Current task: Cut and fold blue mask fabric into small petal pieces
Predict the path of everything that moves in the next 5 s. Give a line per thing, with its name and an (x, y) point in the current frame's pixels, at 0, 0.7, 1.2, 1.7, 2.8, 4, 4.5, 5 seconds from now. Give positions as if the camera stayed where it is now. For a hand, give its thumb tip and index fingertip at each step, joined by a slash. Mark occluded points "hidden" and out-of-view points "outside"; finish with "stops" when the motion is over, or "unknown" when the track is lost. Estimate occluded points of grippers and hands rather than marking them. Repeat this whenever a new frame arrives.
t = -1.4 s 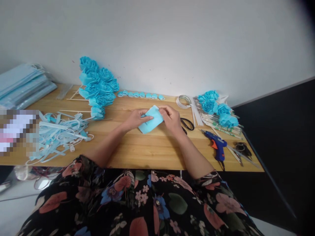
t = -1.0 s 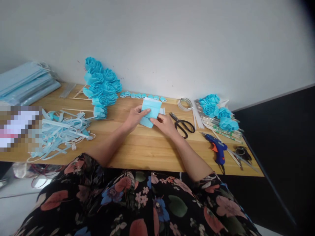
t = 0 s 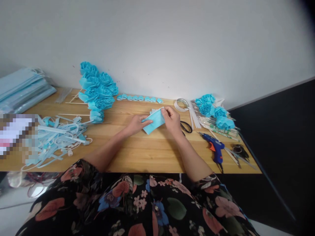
blue mask fabric sheet: (154, 121) (154, 125) (151, 115) (149, 108) (151, 123) hidden (131, 101) (133, 102)
black-handled scissors: (184, 127) (184, 127) (184, 127) (184, 127) (184, 127) (174, 127) (148, 132) (147, 130)
left hand: (153, 121)/(150, 124) (152, 119)/(154, 118) (153, 108)/(150, 111) (145, 101)/(142, 105) (158, 114)/(155, 114) unknown
right hand: (162, 109)/(161, 115) (158, 113)/(157, 115) (151, 117)/(154, 103) (149, 117)/(151, 107) (155, 109)/(154, 112) (176, 123)/(165, 120) (146, 126)/(136, 130) (144, 122)/(136, 127)

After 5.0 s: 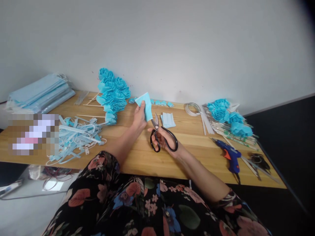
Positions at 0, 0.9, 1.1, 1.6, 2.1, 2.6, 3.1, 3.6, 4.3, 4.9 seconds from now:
blue mask fabric sheet: (145, 106) (148, 107) (148, 107) (148, 108) (147, 107) (148, 108) (151, 110) (151, 109) (151, 109) (155, 111)
right hand: (158, 126)/(148, 131) (158, 126)/(148, 129) (159, 126)/(150, 129) (159, 127)/(150, 132) (159, 127)/(150, 132) (161, 127)/(153, 122) (162, 125)/(155, 122) (161, 125)/(155, 122) (164, 124)/(154, 126) (168, 121)/(157, 121)

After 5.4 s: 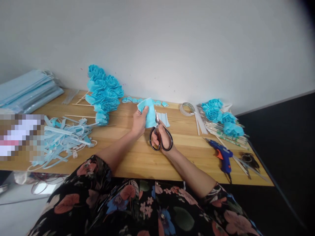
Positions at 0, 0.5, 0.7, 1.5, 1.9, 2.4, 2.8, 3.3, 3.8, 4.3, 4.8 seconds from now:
left hand: (149, 106)/(148, 108) (148, 105)/(147, 107) (148, 105)/(147, 108) (149, 106)/(148, 110) (147, 105)/(147, 110) (146, 104)/(147, 110) (147, 106)/(147, 115) (148, 106)/(149, 114) (148, 106)/(149, 113) (148, 106)/(149, 111) (150, 107)/(149, 110)

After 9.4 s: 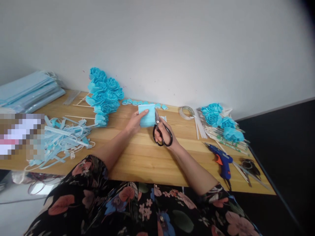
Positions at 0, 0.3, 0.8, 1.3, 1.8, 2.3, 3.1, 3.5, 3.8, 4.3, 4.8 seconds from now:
blue mask fabric sheet: (147, 115) (147, 115) (149, 117) (151, 117) (149, 119) (149, 118) (158, 117) (161, 115) (162, 118) (160, 117) (161, 121)
black-handled scissors: (160, 129) (160, 130) (161, 129) (163, 128) (165, 128) (178, 125) (192, 138) stops
left hand: (148, 109)/(149, 111) (149, 110)/(149, 111) (151, 113)/(151, 114) (154, 114)/(153, 117) (152, 113)/(152, 114) (152, 113)/(151, 112) (157, 117)/(154, 119) (155, 115)/(152, 117) (155, 116)/(153, 116) (154, 114)/(151, 115) (147, 122)/(147, 116)
right hand: (160, 121)/(153, 116) (162, 123)/(152, 115) (162, 121)/(153, 116) (163, 120)/(155, 115) (165, 119)/(157, 116) (172, 125)/(173, 115) (166, 106)/(166, 110) (175, 109)/(173, 114) (174, 113)/(172, 116) (174, 113)/(171, 116) (170, 115)/(168, 117)

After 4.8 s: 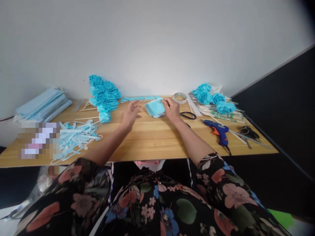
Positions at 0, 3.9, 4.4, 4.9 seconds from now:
blue mask fabric sheet: (156, 108) (144, 134) (144, 135) (145, 132)
right hand: (162, 100)/(162, 103) (143, 123)/(147, 126) (143, 122)/(147, 126) (145, 120)/(147, 124)

